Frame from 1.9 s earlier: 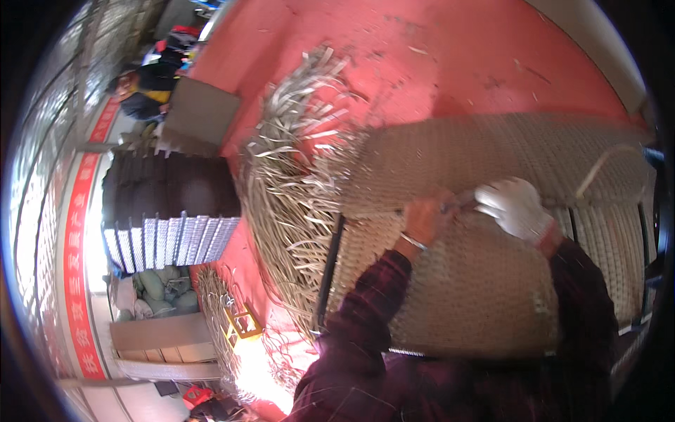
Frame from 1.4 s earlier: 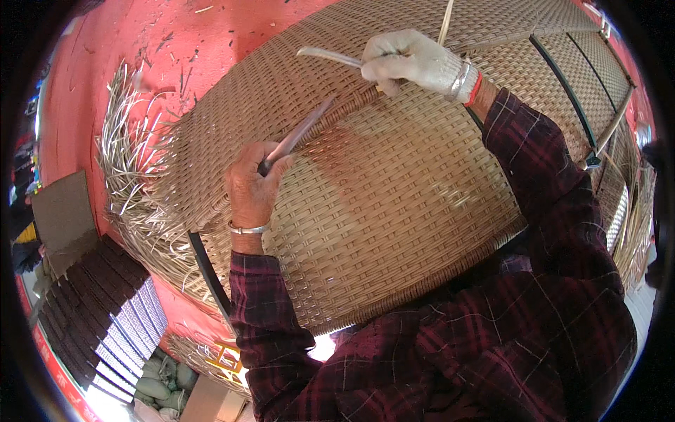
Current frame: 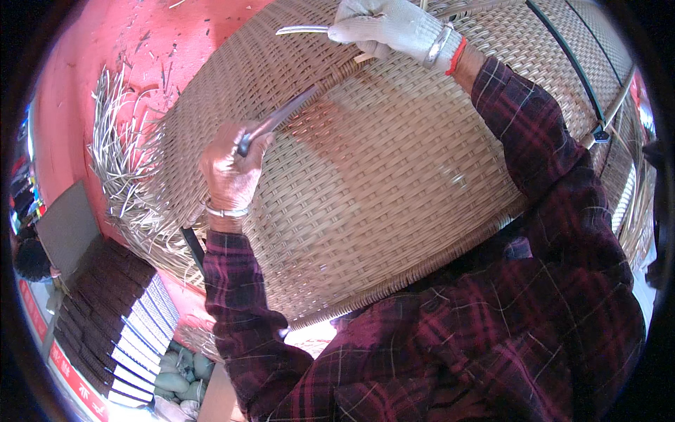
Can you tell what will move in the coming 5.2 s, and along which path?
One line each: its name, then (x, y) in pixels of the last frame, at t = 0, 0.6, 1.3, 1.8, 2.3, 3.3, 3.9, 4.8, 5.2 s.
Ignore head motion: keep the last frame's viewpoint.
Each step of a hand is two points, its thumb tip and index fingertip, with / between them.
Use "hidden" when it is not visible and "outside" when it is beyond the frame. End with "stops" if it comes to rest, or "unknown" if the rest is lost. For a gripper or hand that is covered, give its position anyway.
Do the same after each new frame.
pointed metal weaving tool: (281, 115) (300, 91) (290, 102) (280, 113) (247, 126) (250, 149) (260, 156) (278, 123) (287, 113)
thin rattan strip: (311, 30) (313, 31) (343, 72) (325, 74) (285, 83) (265, 77) (258, 62) (279, 54) (291, 54)
left hand: (267, 138)/(256, 131) (281, 105)/(271, 99) (280, 116)/(268, 107) (267, 134)/(258, 124) (236, 156)/(221, 149) (238, 179)/(229, 173) (253, 186)/(240, 188) (263, 140)/(251, 139) (272, 128)/(257, 126)
right hand: (313, 13)/(329, 22) (316, 19)/(330, 27) (352, 73)/(368, 70) (332, 73)/(345, 64) (310, 83)/(295, 80) (284, 90)/(285, 85) (272, 75)/(292, 76) (288, 67)/(302, 70) (297, 65)/(305, 69)

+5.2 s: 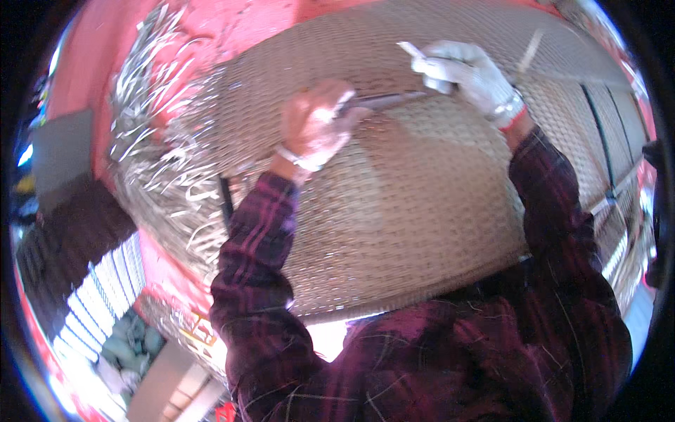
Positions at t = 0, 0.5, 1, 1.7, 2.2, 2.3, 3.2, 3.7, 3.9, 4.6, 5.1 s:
pointed metal weaving tool: (382, 101) (371, 102) (365, 106) (368, 105) (340, 115) (342, 115) (285, 127) (303, 133) (311, 138) (323, 144) (303, 120)
thin rattan strip: (413, 52) (422, 86) (401, 85) (413, 90) (384, 92) (392, 89) (353, 111) (346, 115) (367, 76) (356, 75) (362, 73)
left hand: (360, 109)/(348, 101) (345, 118)/(343, 104) (345, 120)/(345, 105) (346, 119)/(346, 104) (324, 132)/(319, 115) (324, 133)/(318, 116) (272, 156)/(265, 147) (284, 158)/(278, 147) (293, 162)/(285, 147) (312, 168)/(300, 164) (286, 135)/(277, 118)
right hand: (419, 64)/(415, 70) (423, 95)/(433, 96) (399, 92)/(410, 79) (417, 84)/(420, 74) (391, 90)/(394, 83) (402, 86)/(406, 78) (374, 98)/(357, 89) (356, 111)/(351, 102) (377, 88)/(379, 87) (362, 85)/(373, 86) (363, 70)/(374, 74)

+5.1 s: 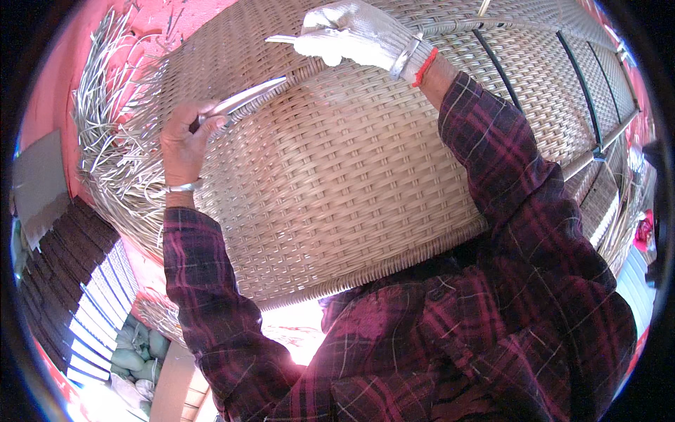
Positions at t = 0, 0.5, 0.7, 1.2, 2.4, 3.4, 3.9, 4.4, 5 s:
pointed metal weaving tool: (239, 100) (270, 87) (267, 87) (266, 87) (290, 43) (337, 85) (165, 220) (185, 224) (204, 213)
thin rattan strip: (285, 39) (294, 49) (305, 61) (318, 56) (292, 81) (424, 59) (260, 132) (263, 125) (263, 125)
large woven wicker furniture frame: (395, 111) (395, 111) (395, 111) (395, 111) (395, 111) (395, 111) (395, 111) (457, 108) (434, 107)
left hand: (223, 119)/(212, 103) (253, 106)/(244, 97) (260, 100)/(248, 93) (255, 98)/(245, 90) (300, 97)/(297, 81) (296, 108)/(291, 100) (150, 246)/(144, 250) (208, 222)/(224, 224) (229, 207)/(254, 209)
right hand: (284, 36)/(302, 38) (283, 38)/(302, 33) (293, 54)/(308, 44) (313, 63)/(328, 56) (320, 89)/(301, 70) (516, 68)/(521, 59) (514, 69)/(515, 54) (531, 87)/(532, 78) (550, 98)/(552, 91)

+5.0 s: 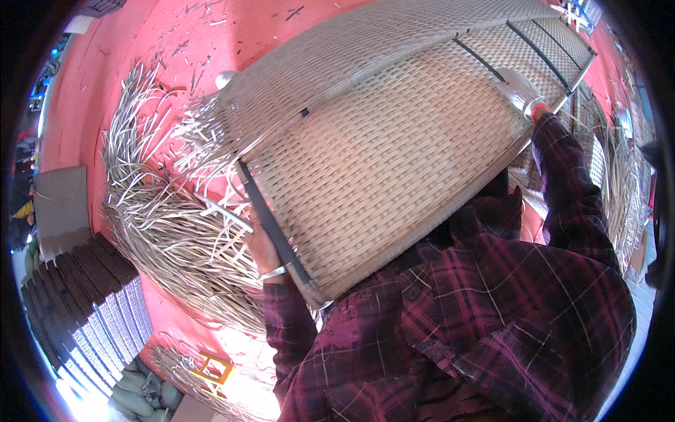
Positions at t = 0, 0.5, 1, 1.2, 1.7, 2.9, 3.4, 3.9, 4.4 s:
pointed metal weaving tool: (225, 213) (243, 213) (104, 254) (148, 142) (437, 47) (316, 124) (307, 122) (318, 113) (312, 105)
thin rattan strip: (264, 139) (264, 139) (216, 136) (392, 39) (310, 91) (366, 106) (367, 109) (373, 108) (374, 109)
large woven wicker furniture frame: (401, 116) (408, 130) (418, 120) stops
left hand: (246, 208)/(267, 214) (261, 213)/(281, 221) (135, 235)/(152, 234) (192, 124)/(205, 93) (434, 99)/(431, 87) (303, 147)/(301, 125) (298, 140)/(292, 129) (305, 128)/(300, 117) (303, 114)/(298, 104)
right hand: (495, 80)/(496, 75) (345, 99)/(328, 78) (293, 103)/(300, 107) (367, 9)/(374, 17) (340, 77)/(352, 76) (356, 76)/(355, 77) (356, 76)/(356, 78) stops

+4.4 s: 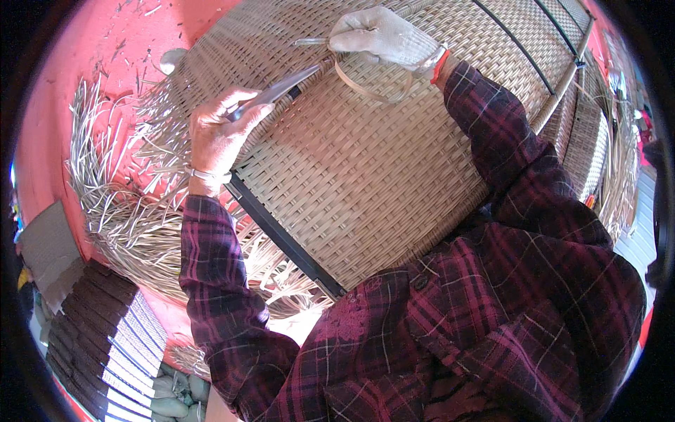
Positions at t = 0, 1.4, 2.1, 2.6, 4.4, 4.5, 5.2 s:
pointed metal weaving tool: (274, 92) (294, 77) (299, 82) (298, 84) (258, 152) (259, 147) (252, 121)
thin rattan strip: (354, 84) (358, 41) (341, 52) (340, 50) (223, 106) (243, 88) (255, 27)
left hand: (264, 107)/(256, 95) (288, 93)/(270, 85) (283, 99)/(276, 83) (288, 101)/(279, 87) (256, 182)/(243, 172) (257, 182)/(245, 173) (235, 147)/(225, 137)
right hand: (331, 47)/(334, 51) (370, 56)/(376, 57) (348, 56)/(363, 53) (348, 51)/(365, 48) (238, 111)/(246, 102) (255, 80)/(265, 76) (265, 14)/(277, 19)

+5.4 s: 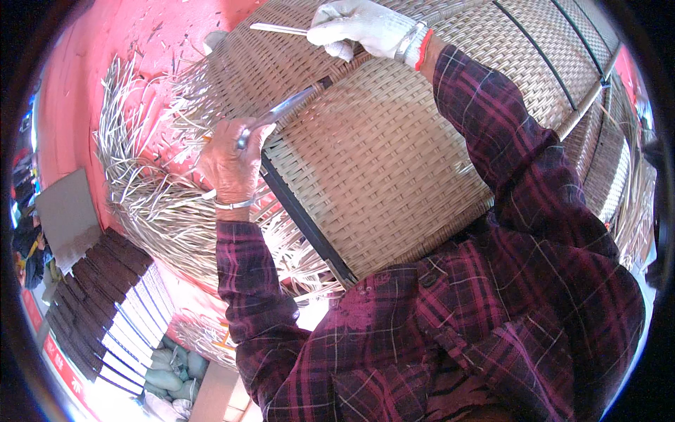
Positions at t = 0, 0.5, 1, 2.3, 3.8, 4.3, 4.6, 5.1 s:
pointed metal weaving tool: (280, 111) (308, 92) (304, 96) (258, 162) (254, 137) (259, 137) (272, 120) (269, 124)
thin rattan strip: (285, 30) (286, 42) (343, 70) (229, 127) (268, 84) (268, 82) (267, 93) (297, 93)
left hand: (261, 127)/(253, 121) (296, 106)/(279, 108) (296, 110)/(279, 110) (259, 179)/(248, 180) (237, 154)/(226, 154) (248, 151)/(234, 156) (264, 132)/(246, 139) (266, 132)/(247, 139)
right hand: (292, 17)/(304, 23) (309, 47)/(315, 49) (348, 66)/(366, 61) (261, 120)/(253, 112) (266, 75)/(278, 62) (268, 71)/(282, 64) (265, 82)/(280, 73) (293, 75)/(304, 70)

